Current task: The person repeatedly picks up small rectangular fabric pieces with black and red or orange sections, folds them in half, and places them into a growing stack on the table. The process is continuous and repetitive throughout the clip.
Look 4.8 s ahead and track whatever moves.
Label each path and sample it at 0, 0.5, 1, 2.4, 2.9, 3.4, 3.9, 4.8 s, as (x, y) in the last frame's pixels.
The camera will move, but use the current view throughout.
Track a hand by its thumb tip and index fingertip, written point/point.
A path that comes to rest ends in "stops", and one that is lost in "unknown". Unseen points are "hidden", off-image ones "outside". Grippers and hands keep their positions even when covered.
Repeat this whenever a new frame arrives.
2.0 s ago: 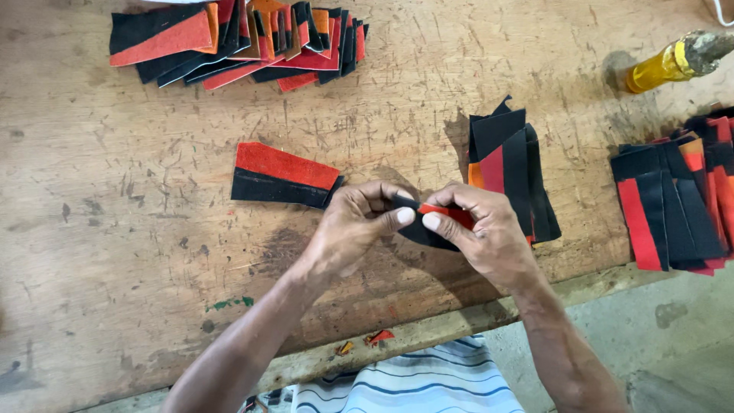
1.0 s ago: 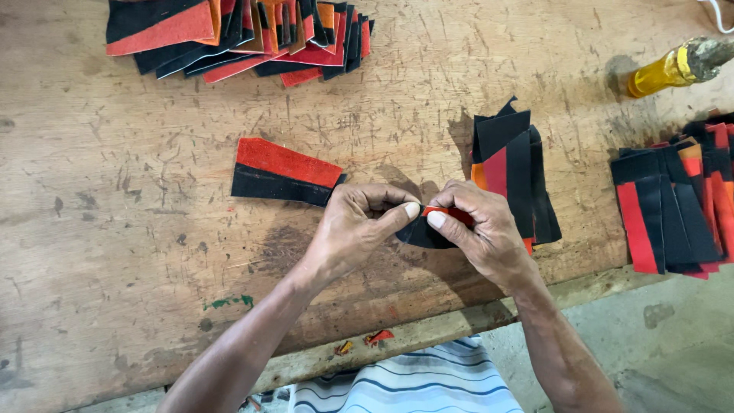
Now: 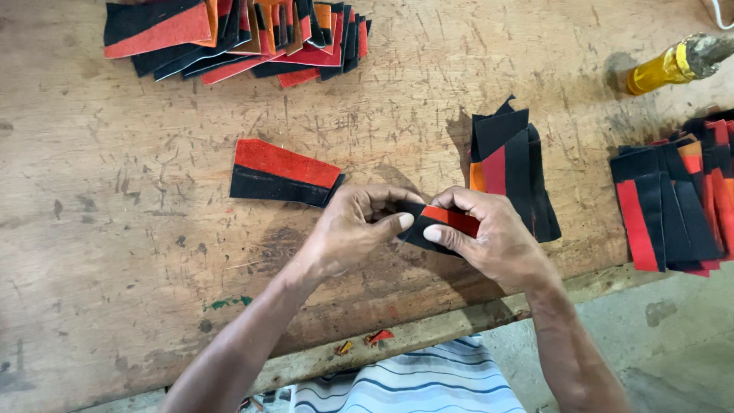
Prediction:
black fabric piece with narrow red stripe: (443, 226) (445, 229) (449, 230) (414, 263) (512, 188) stops
red and black fabric piece: (284, 173) (284, 173) (284, 173) (284, 173) (284, 173) (353, 203) (368, 203) (336, 194)
small black fabric patch: hidden hidden hidden hidden hidden (380, 203) (401, 218) (440, 215)
left hand: (412, 220)/(424, 202) (410, 224)/(416, 198) (412, 224)/(420, 188) (415, 233)/(420, 235) (354, 157)/(357, 130) (354, 233)/(363, 178) (367, 189)/(367, 188) (360, 198)/(361, 167)
right hand: (426, 230)/(432, 215) (431, 234)/(435, 224) (432, 228)/(438, 224) (411, 263)/(413, 248) (505, 195)/(540, 165) (414, 220)/(410, 179) (403, 217)/(410, 207) (430, 214)/(430, 196)

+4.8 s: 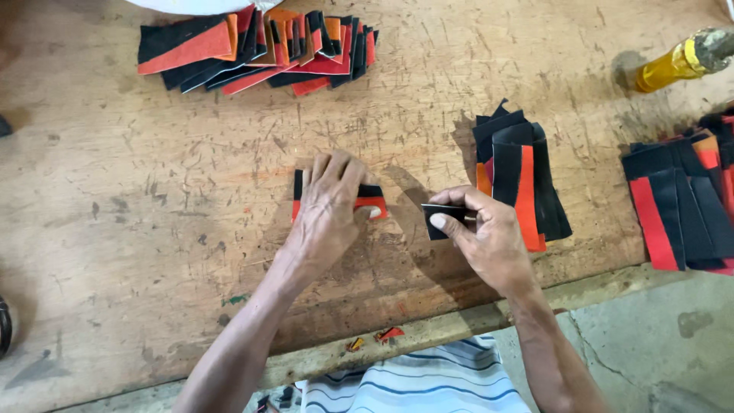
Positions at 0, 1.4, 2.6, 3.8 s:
red and black fabric piece: (338, 200) (371, 250) (389, 247) (436, 230)
small black fabric patch: (444, 221) (429, 233) (424, 186) (388, 190)
left hand: (366, 206)/(367, 176) (394, 231)/(397, 225) (398, 206)/(400, 194) (397, 214)/(390, 183)
right hand: (433, 220)/(433, 203) (414, 223)/(414, 217) (401, 224)/(412, 181) (408, 223)/(415, 213)

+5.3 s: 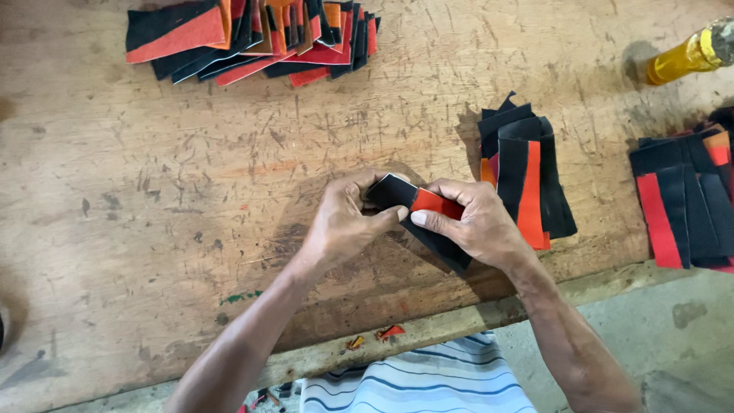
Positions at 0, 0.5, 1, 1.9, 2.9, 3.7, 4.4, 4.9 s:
red and black fabric piece: (440, 226) (436, 230) (436, 231) (440, 230) (437, 233) (427, 236) (405, 252) (527, 209)
small black fabric patch: (392, 193) (387, 199) (386, 205) (394, 209) (389, 198) (390, 192) (373, 200) (534, 124)
left hand: (402, 213)/(388, 178) (402, 204)/(407, 199) (404, 209)/(404, 206) (407, 220)/(414, 206) (402, 215)/(404, 195) (391, 208)/(390, 184) (403, 206)/(394, 214) (421, 204)/(425, 171)
right hand: (413, 220)/(417, 202) (419, 208)/(415, 202) (420, 211)/(418, 208) (422, 234)/(421, 220) (413, 226)/(414, 218) (409, 221)/(414, 222) (400, 239)/(398, 228) (540, 219)/(560, 193)

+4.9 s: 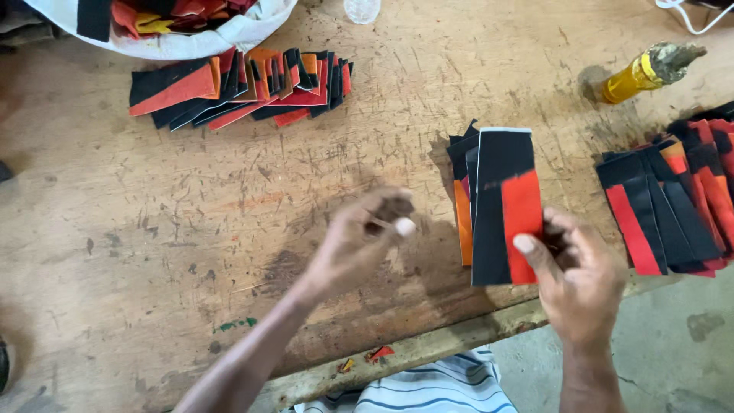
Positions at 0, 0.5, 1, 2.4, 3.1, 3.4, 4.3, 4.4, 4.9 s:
red and black fabric piece: (507, 229) (484, 205) stops
small black fabric patch: (506, 153) (470, 153) stops
fanned stack of red, orange and black fabric pieces: (242, 87) (242, 87) (250, 74) (241, 167) (240, 168) (243, 179) stops
black fabric piece with red wedge: hidden hidden hidden (344, 159) (383, 199) (384, 197) (377, 253) stops
small black fabric patch: hidden hidden hidden hidden (379, 244) (381, 250) (439, 244) (435, 246) (430, 242)
left hand: (410, 230)/(413, 201) (335, 143)/(319, 79) (343, 110)/(324, 51) (336, 177)/(328, 137) (343, 201)/(325, 129) (369, 226)/(395, 196) (384, 246)/(399, 233) (386, 250)/(393, 238) (392, 246)/(399, 239)
right hand: (520, 238)/(537, 214) (501, 204)/(528, 179) (363, 147)/(372, 120) (346, 161)/(347, 134) (411, 266)/(396, 253) (394, 260)/(381, 222) (439, 244)/(438, 224) (434, 241)/(433, 225) (426, 236)/(426, 223)

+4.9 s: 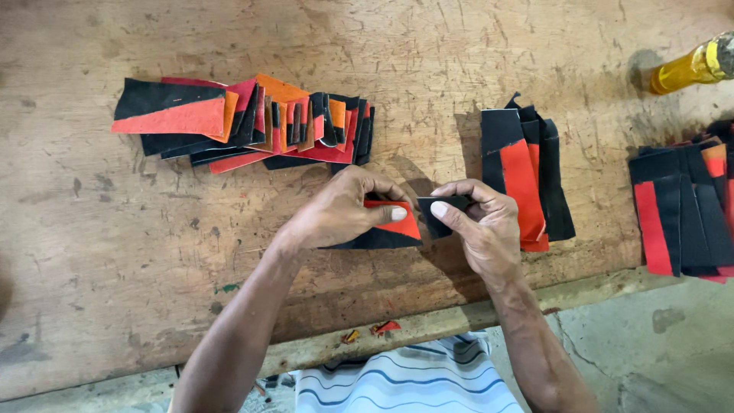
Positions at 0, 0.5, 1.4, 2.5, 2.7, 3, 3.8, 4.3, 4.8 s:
black fabric piece with red wedge: (380, 226) (378, 226) (377, 225) (378, 229) (377, 229) (381, 231) (455, 231) (447, 223) (448, 227)
small black fabric patch: (440, 216) (433, 218) (433, 218) (433, 218) (431, 218) (433, 219) (401, 188) (400, 190) (403, 195)
left hand: (401, 215)/(408, 208) (403, 215)/(407, 205) (403, 214)/(405, 207) (403, 219)/(406, 209) (404, 218)/(401, 210) (405, 215)/(401, 212) (413, 199)/(416, 178) (413, 192)/(415, 173) (419, 189)/(422, 172)
right hand: (438, 209)/(440, 194) (431, 209)/(432, 196) (428, 210)/(428, 197) (427, 208)/(426, 195) (425, 210)/(426, 197) (424, 210)/(424, 200) (443, 204)/(435, 191) (428, 208)/(437, 206) (431, 201)/(433, 200)

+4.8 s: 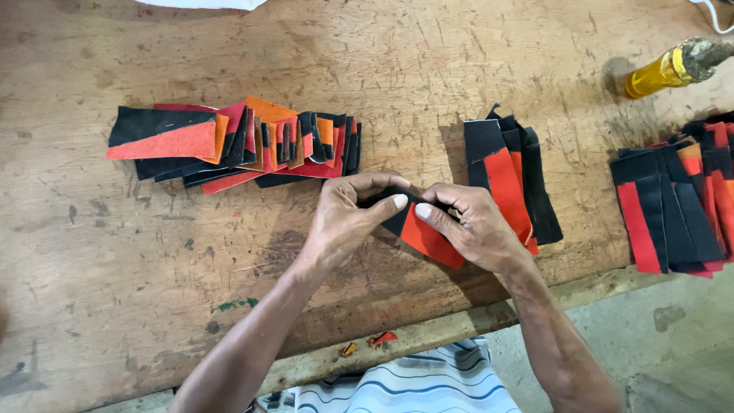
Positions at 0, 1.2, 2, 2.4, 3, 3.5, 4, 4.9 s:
black fabric piece with red wedge: (436, 234) (438, 238) (436, 241) (436, 243) (436, 244) (434, 243) (434, 251) (405, 261)
small black fabric patch: (390, 206) (389, 218) (389, 221) (389, 223) (391, 222) (388, 215) (392, 213) (374, 210)
left hand: (405, 200)/(407, 183) (398, 212)/(407, 201) (404, 216)/(412, 208) (406, 219)/(412, 208) (403, 228)/(408, 199) (396, 222)/(404, 198) (404, 221)/(412, 203) (399, 209)/(396, 212)
right hand: (417, 210)/(420, 209) (416, 213)/(424, 217) (417, 223)/(425, 222) (415, 225)/(425, 229) (420, 237)/(426, 237) (414, 227)/(419, 226) (411, 228)/(414, 234) (409, 250)/(403, 235)

